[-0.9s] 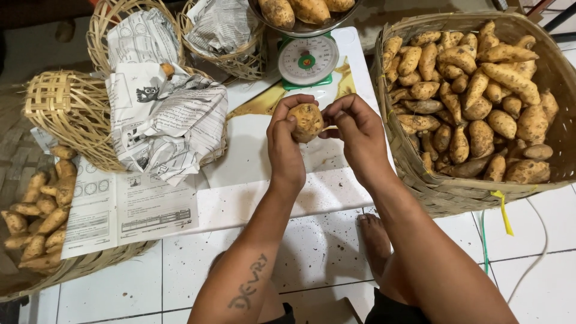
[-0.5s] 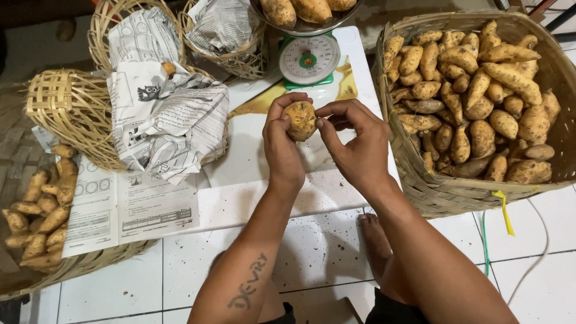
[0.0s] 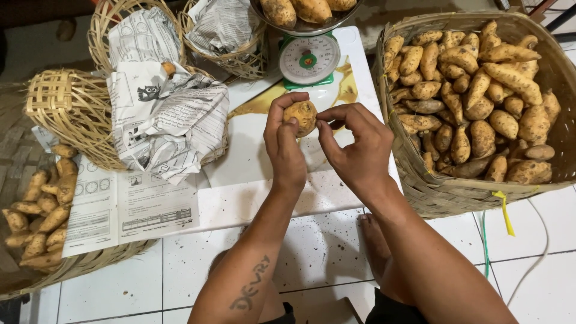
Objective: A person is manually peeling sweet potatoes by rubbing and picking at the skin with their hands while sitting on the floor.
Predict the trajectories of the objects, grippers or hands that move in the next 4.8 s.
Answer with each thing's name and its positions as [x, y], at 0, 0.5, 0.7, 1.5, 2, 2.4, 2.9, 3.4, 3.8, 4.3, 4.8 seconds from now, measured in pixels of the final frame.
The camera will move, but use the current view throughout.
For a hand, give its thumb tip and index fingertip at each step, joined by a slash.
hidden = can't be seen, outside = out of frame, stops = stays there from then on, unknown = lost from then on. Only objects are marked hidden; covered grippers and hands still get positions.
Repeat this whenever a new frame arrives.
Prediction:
left hand: [296, 124]/[306, 96] [301, 126]/[311, 100] [300, 127]/[309, 100] [297, 121]/[307, 96] [287, 117]/[299, 95] [282, 115]/[297, 95] [282, 115]/[296, 98] [291, 120]/[308, 108] [293, 115]/[312, 101] [282, 112]/[299, 100] [280, 108]/[299, 99]
right hand: [322, 117]/[318, 117] [324, 118]/[323, 120] [322, 122]/[322, 125] [326, 120]/[325, 119] [314, 120]/[320, 114] [307, 125]/[310, 116] [306, 127]/[308, 123] [307, 137]/[311, 129] [305, 136]/[320, 129] [306, 133]/[313, 131] [305, 132]/[311, 120]

